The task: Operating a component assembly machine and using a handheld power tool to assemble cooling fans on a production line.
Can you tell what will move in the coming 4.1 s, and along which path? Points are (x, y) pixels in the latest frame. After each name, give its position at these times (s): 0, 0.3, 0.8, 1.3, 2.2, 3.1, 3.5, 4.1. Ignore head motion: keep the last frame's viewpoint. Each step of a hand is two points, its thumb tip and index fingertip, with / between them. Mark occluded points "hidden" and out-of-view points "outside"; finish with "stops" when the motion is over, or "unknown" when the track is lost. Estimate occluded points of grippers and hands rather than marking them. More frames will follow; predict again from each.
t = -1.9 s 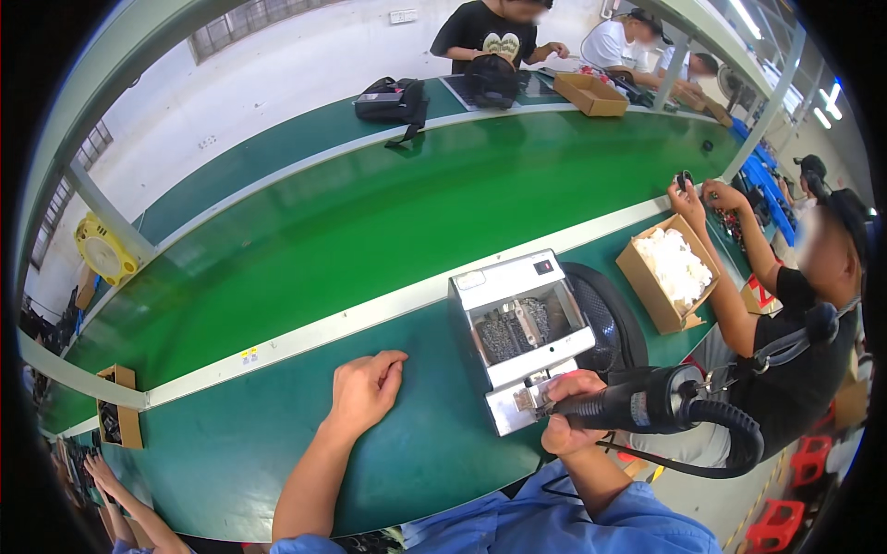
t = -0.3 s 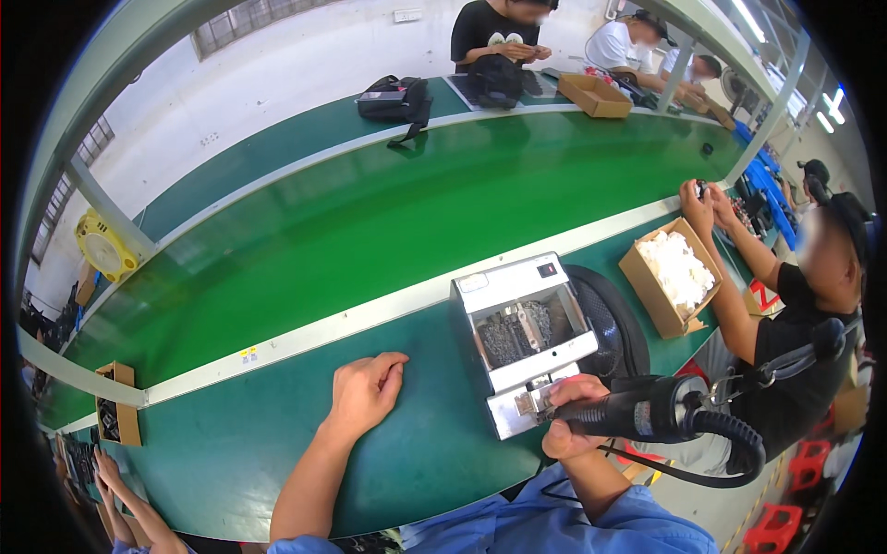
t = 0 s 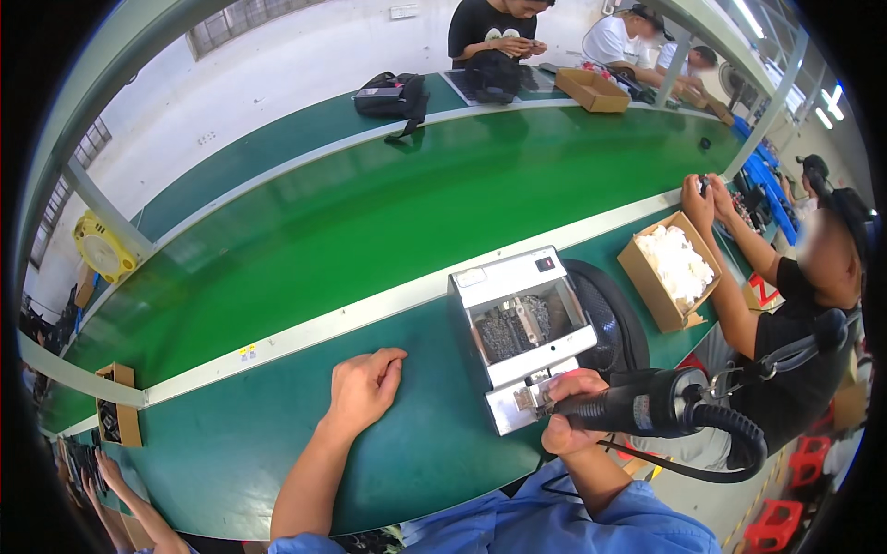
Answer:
black electric screwdriver: (632, 406) (632, 405) (633, 404) (634, 404) (635, 403) (634, 407) (643, 378) hidden
right hand: (542, 420)/(579, 375) (543, 421)/(576, 377) (542, 422)/(577, 374) (542, 422)/(579, 376) (545, 421)/(582, 373) (547, 421)/(568, 389) (559, 398)/(567, 381) (577, 385)/(600, 349)

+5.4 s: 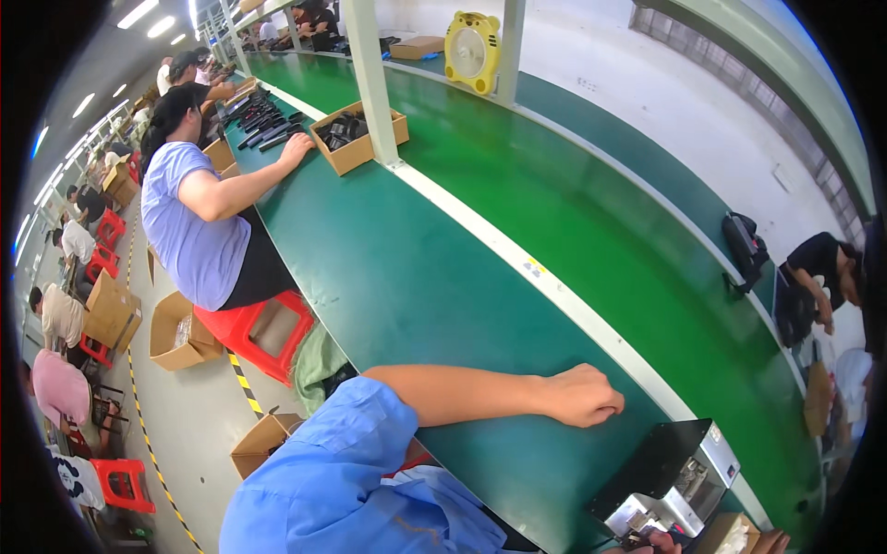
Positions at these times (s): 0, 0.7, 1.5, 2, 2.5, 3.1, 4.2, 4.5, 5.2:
right hand: (653, 553)/(675, 543) (652, 544)/(678, 542) (655, 544)/(679, 544) (653, 549)/(678, 547) (662, 549)/(682, 542) (624, 551)/(644, 541) (620, 536)/(640, 533) (617, 535)/(640, 533) (614, 529)/(634, 528)

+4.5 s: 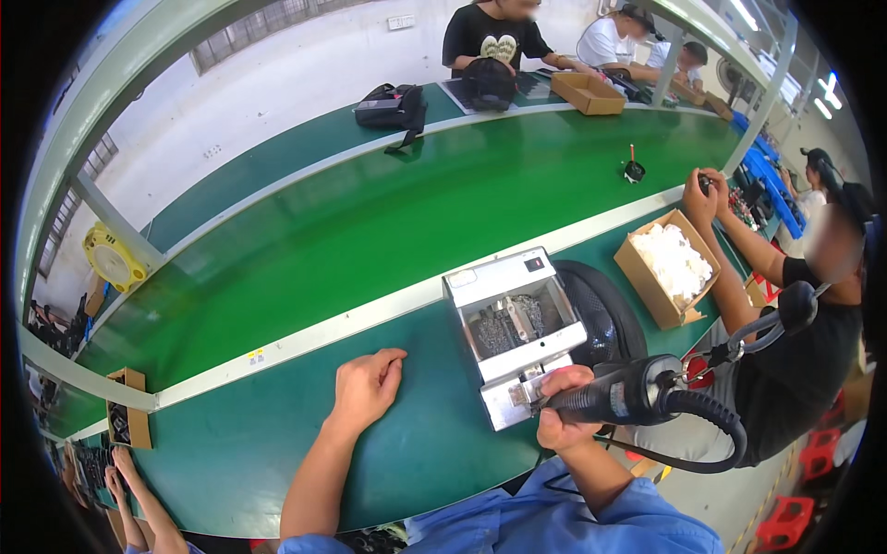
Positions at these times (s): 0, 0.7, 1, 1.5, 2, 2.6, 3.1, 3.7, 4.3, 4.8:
black electric screwdriver: (617, 395) (609, 402) (611, 402) (618, 401) (627, 401) (627, 396) (636, 379) (636, 371) stops
right hand: (534, 415)/(555, 383) (529, 412)/(547, 386) (533, 414)/(552, 388) (533, 417)/(547, 394) (538, 416)/(552, 396) (541, 413)/(567, 380) (564, 401)/(581, 374) (568, 398)/(585, 366) (568, 397)/(586, 362) (569, 401)/(592, 358)

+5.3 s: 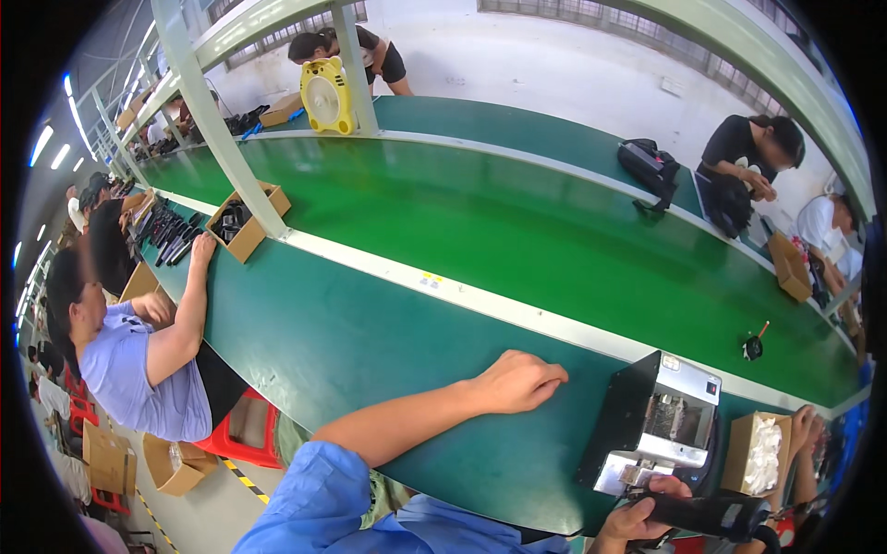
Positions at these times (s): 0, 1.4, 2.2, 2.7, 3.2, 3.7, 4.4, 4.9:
right hand: (648, 499)/(681, 481) (648, 500)/(680, 485) (656, 497)/(679, 479) (700, 513)/(736, 463) (702, 513)/(696, 473) (683, 513)/(717, 461) (696, 515)/(695, 483) (689, 525)/(708, 473)

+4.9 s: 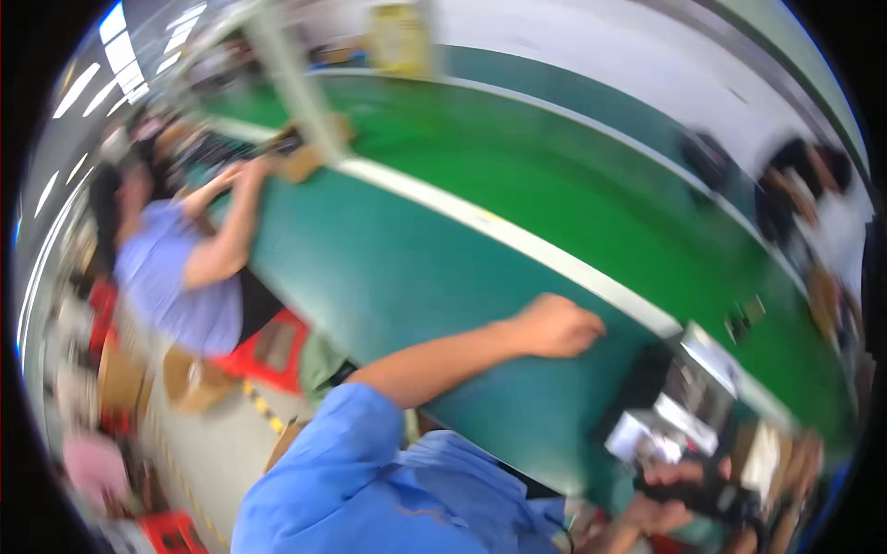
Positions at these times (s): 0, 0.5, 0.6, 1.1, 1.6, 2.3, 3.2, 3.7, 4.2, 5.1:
black electric screwdriver: (700, 493) (685, 515) (678, 525) (692, 528) (713, 536) (747, 487) (671, 532) (669, 526) (657, 526) (741, 495)
round black fan part with red wire: (739, 325) (739, 325) (739, 325) (727, 315) (676, 308) (547, 445) (567, 468) (568, 468) (565, 468) (551, 464)
left hand: (587, 337)/(597, 332) (647, 284)/(643, 288) (682, 280)/(674, 281) (727, 316)/(716, 319) (630, 269)/(625, 279) (541, 425)/(544, 421) (572, 464)/(575, 457) (571, 464)/(576, 457) (570, 461)/(576, 461) (537, 465)/(553, 452)
right hand: (686, 509)/(713, 462) (660, 535)/(705, 475) (651, 544)/(700, 483) (647, 545)/(719, 484) outside/(738, 483) (727, 528)/(768, 427) outside/(708, 472) outside/(701, 469) outside/(675, 469) (729, 537)/(770, 434)

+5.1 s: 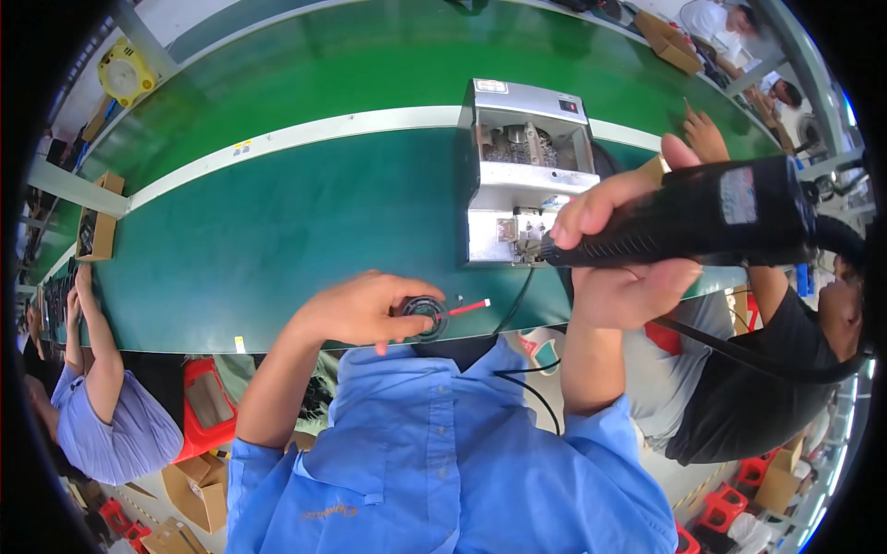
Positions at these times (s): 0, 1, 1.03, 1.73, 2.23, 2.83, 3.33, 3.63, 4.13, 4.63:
black electric screwdriver: (679, 219) (586, 311) (584, 311) (587, 312) (579, 294) (754, 263) (703, 220) (647, 203) (609, 319) (591, 309)
round black fan part with red wire: (423, 317) (455, 316) (454, 316) (456, 317) (457, 317) (455, 318) (459, 319) (462, 317) stops
left hand: (429, 327)/(441, 305) (456, 324)/(466, 306) (455, 324)/(467, 306) unknown
right hand: (706, 282)/(663, 131) (603, 385)/(563, 206) (602, 387)/(561, 207) (617, 391)/(579, 208) (617, 391)/(561, 197) (770, 369)/(807, 184) (758, 317)/(706, 131) (676, 258)/(620, 137) (643, 392)/(602, 217) (622, 390)/(575, 214)

